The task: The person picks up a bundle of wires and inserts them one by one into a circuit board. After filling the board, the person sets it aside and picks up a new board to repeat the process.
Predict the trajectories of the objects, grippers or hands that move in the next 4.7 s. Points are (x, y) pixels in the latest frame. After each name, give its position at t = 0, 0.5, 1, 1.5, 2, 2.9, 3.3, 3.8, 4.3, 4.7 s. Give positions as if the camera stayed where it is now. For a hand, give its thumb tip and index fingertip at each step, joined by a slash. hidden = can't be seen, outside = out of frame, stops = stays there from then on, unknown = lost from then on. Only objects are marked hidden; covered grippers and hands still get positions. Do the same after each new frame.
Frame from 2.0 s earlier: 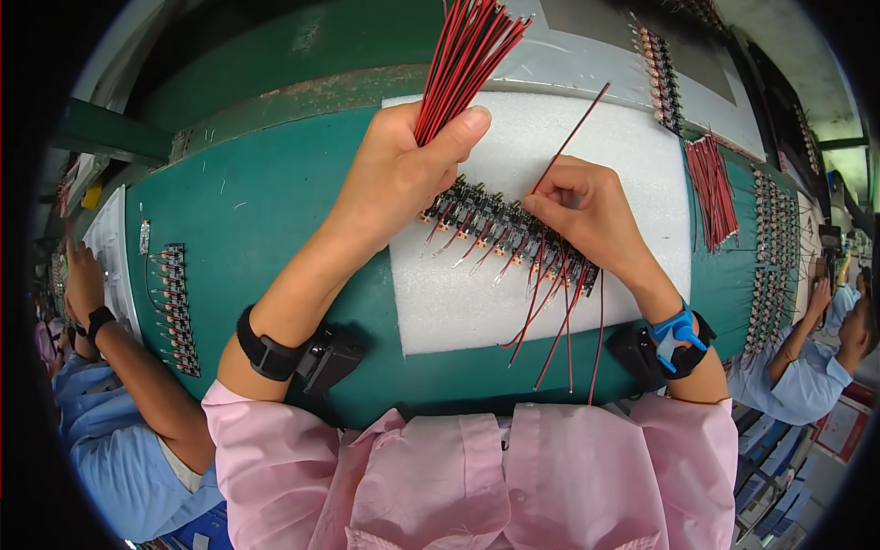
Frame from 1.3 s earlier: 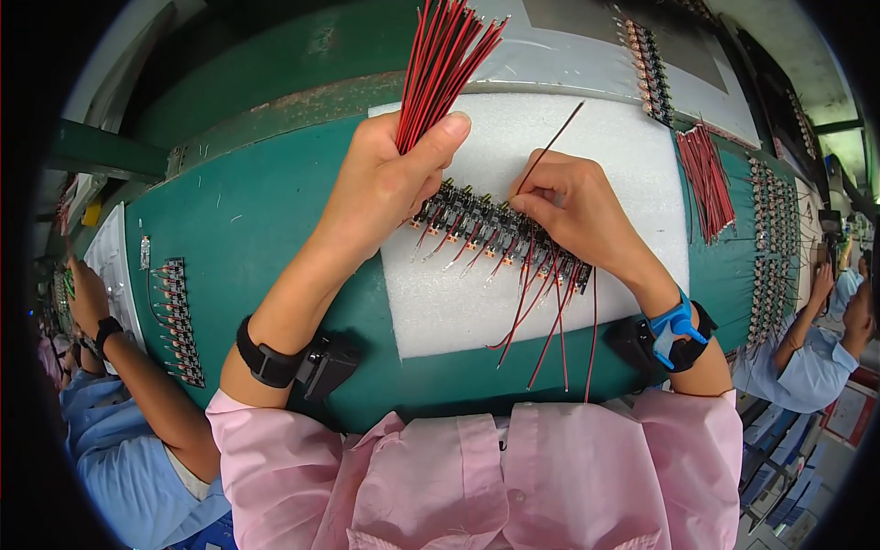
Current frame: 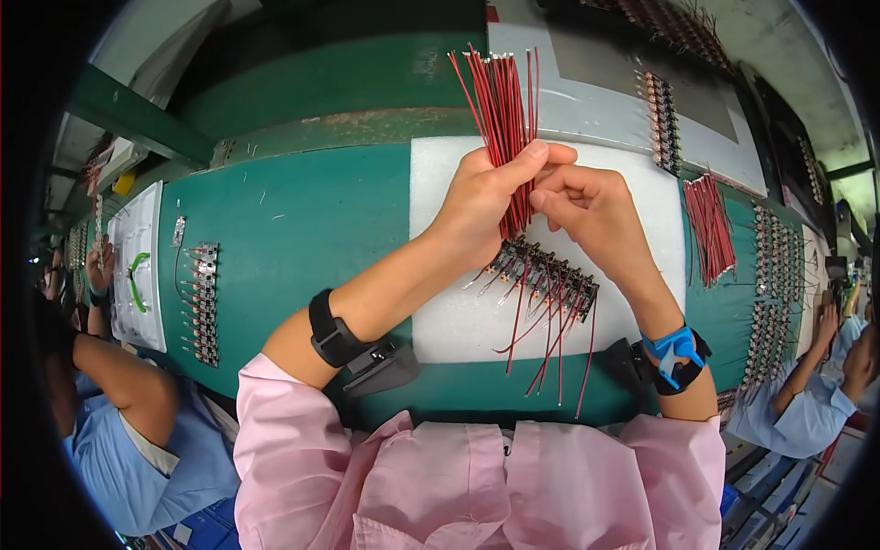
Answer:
bundle of red and black wires: (507, 137) (505, 125) (533, 170) (541, 188) (529, 183) (540, 180) (511, 167) (531, 197) (511, 175) (529, 230)
single red and black wire: (536, 121) (543, 151) (580, 132) (568, 136) (572, 159) (578, 150) (580, 146) (565, 144) (563, 149) (552, 164)
left hand: (539, 141)/(570, 161) (523, 159)/(528, 177) (526, 205)/(517, 212) (511, 216)/(507, 211) (511, 222)/(509, 217) (517, 222)/(514, 218) (518, 227)/(513, 230) (511, 226)/(505, 226) (506, 227)/(504, 220) (499, 236)/(503, 215)
right hand: (540, 192)/(540, 202) (535, 200)/(534, 209) (538, 197)/(536, 200) (532, 210)/(524, 202) (537, 216)/(531, 208) (539, 207)/(540, 208) (532, 212)/(534, 219) (530, 220)/(527, 216) (528, 212)/(526, 215) (534, 217)/(526, 222)

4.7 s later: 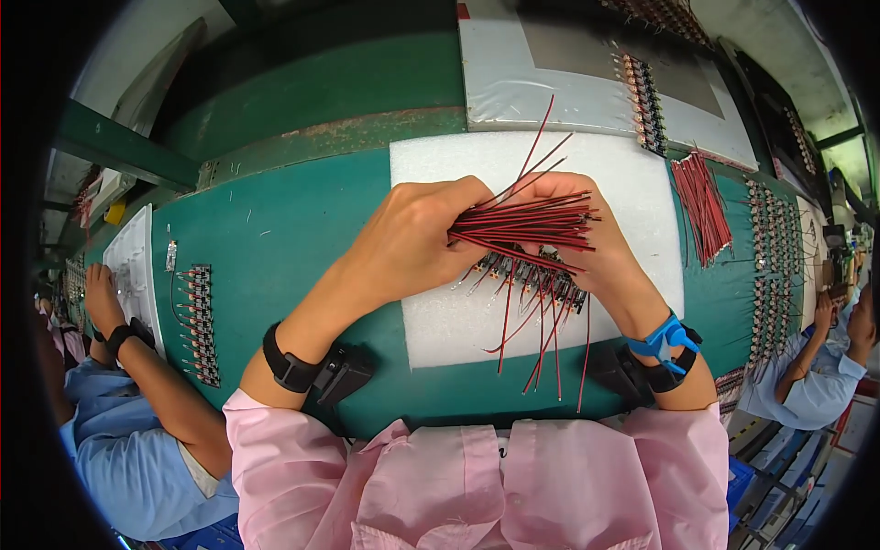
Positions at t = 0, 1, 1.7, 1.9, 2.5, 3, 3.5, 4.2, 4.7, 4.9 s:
bundle of red and black wires: (512, 224) (488, 157) (490, 172) (484, 163) (498, 181) (489, 166) (456, 139) (485, 166) (480, 164) (439, 138)
single red and black wire: (529, 154) (530, 146) (545, 130) (545, 129) (535, 133) (525, 172) (551, 135) (530, 115) (528, 127) (488, 185)
left hand: (482, 233)/(483, 211) (465, 191)/(449, 187) (480, 206)/(472, 209) (487, 210)/(483, 211) (481, 221)/(479, 220) (481, 218)/(479, 218) (480, 188)/(477, 194) (501, 221)/(497, 221) (481, 204)/(484, 194) (436, 149)/(443, 116)
right hand: (516, 210)/(508, 216) (506, 213)/(513, 219) (505, 206)/(510, 210) (504, 200)/(508, 210) (511, 198)/(501, 206) (530, 181)/(524, 180) (549, 155)/(538, 161) (516, 173)/(503, 176) (508, 206)/(515, 216) (518, 245)/(550, 250)

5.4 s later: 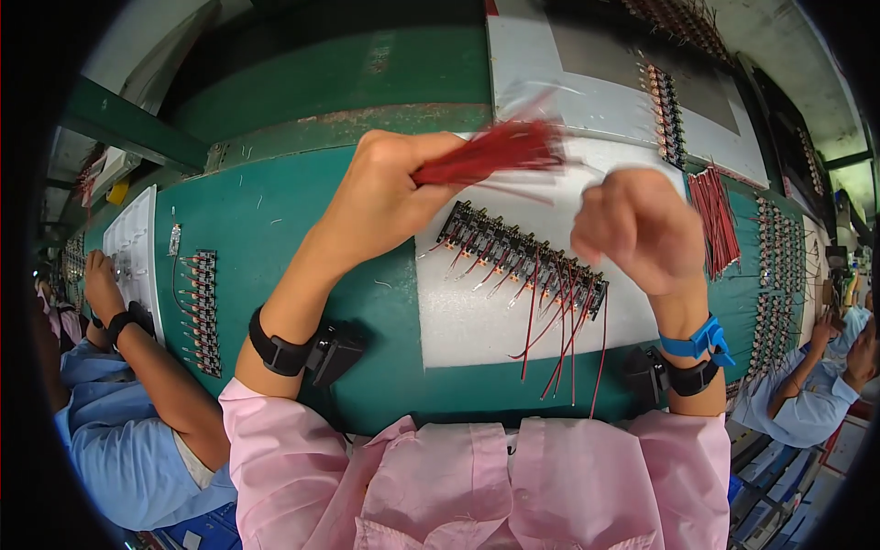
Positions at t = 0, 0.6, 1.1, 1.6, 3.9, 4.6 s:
bundle of red and black wires: (478, 157) (500, 157) (508, 160) (509, 163) (506, 150) (505, 150)
single red and black wire: (584, 168) (597, 156) (542, 133) (571, 154) (555, 159) (558, 161)
left hand: (467, 179)/(475, 165) (519, 218)/(510, 225) (515, 223)/(506, 225) (514, 222)/(502, 235) (501, 193)/(484, 201) unknown
right hand: (624, 208)/(622, 240) (549, 182)/(539, 185) (526, 209)/(526, 215) (529, 203)/(531, 211) (531, 225)/(547, 232) (534, 228)/(544, 231)

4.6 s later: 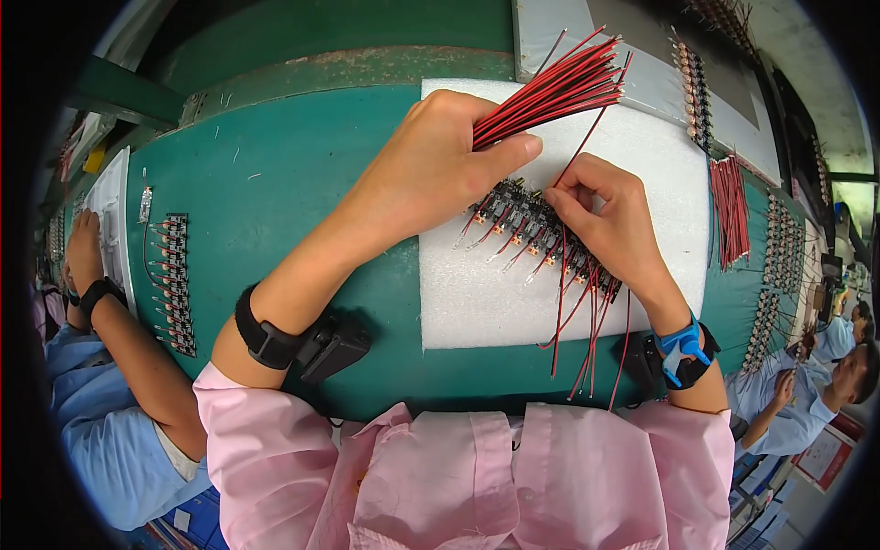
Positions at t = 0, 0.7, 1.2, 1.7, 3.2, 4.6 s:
bundle of red and black wires: (537, 103) (537, 103) (536, 104) (534, 101) (513, 81) (576, 130)
single red and black wire: (595, 124) (605, 125) (604, 125) (604, 124) (534, 293) (534, 293)
single red and black wire: hidden hidden hidden hidden (530, 94) (615, 101)
right hand: (555, 195)/(566, 200) (554, 192)/(564, 197) (553, 194)/(565, 198) (554, 192)/(566, 200) (561, 155)/(557, 167) (571, 159)/(565, 155)

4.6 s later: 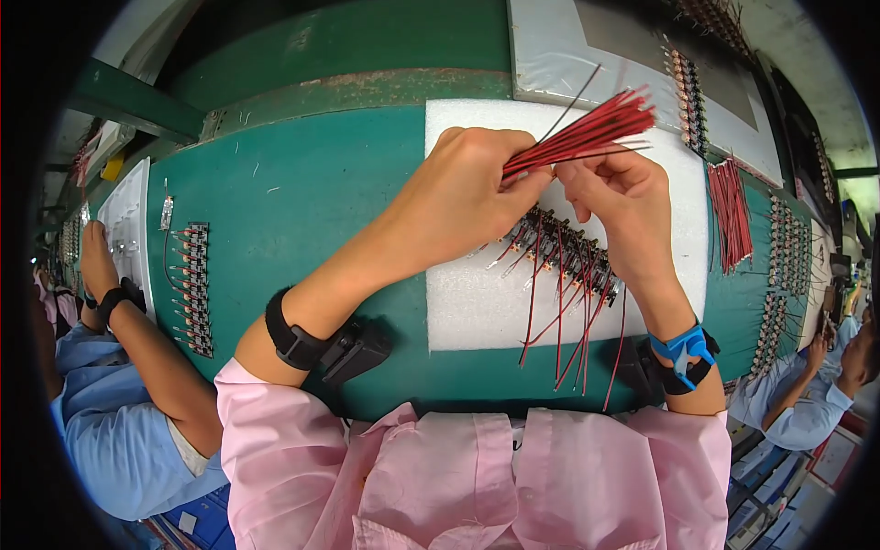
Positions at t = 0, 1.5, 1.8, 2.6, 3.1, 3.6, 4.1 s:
bundle of red and black wires: (567, 143) (540, 122) (534, 106) (503, 84) (504, 84) (489, 61) (543, 108)
single red and black wire: (602, 113) (566, 137) (564, 140) hidden hidden hidden hidden
single red and black wire: hidden hidden hidden (533, 73) (533, 75) (567, 61) (599, 69)
left hand: (541, 178)/(530, 180) (517, 159)/(487, 165) (523, 146)/(492, 152) (547, 80)/(575, 114) (547, 84)/(574, 115) (527, 94)/(528, 127) (545, 158)/(536, 165)
right hand: (563, 170)/(558, 167) (538, 196)/(551, 197) (536, 198)/(548, 197) (534, 169)/(539, 176) (531, 173)/(537, 186) (560, 150)/(561, 162) (555, 150)/(556, 154)

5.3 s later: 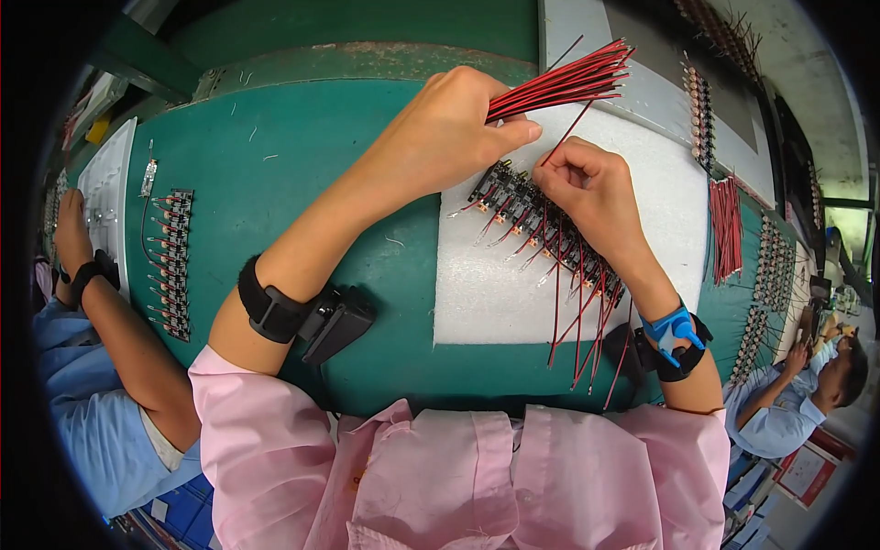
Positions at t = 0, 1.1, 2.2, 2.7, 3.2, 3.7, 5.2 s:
bundle of red and black wires: (550, 88) (555, 79) (560, 82) (472, 24) (453, 47) (481, 43) (495, 36)
single red and black wire: (580, 115) (587, 116) (584, 118) (552, 252) (532, 260) stops
left hand: (529, 131)/(486, 137) (533, 117)/(502, 124) (535, 118)/(501, 127) (524, 62)/(487, 104) (505, 65)/(483, 112) (523, 42)/(564, 73) (548, 57)/(543, 81)
right hand: (543, 177)/(550, 180) (539, 175)/(547, 180) (539, 177)/(547, 180) (559, 196)/(541, 179) (741, 241)/(729, 217) (531, 115)/(534, 124) (595, 114)/(597, 127)

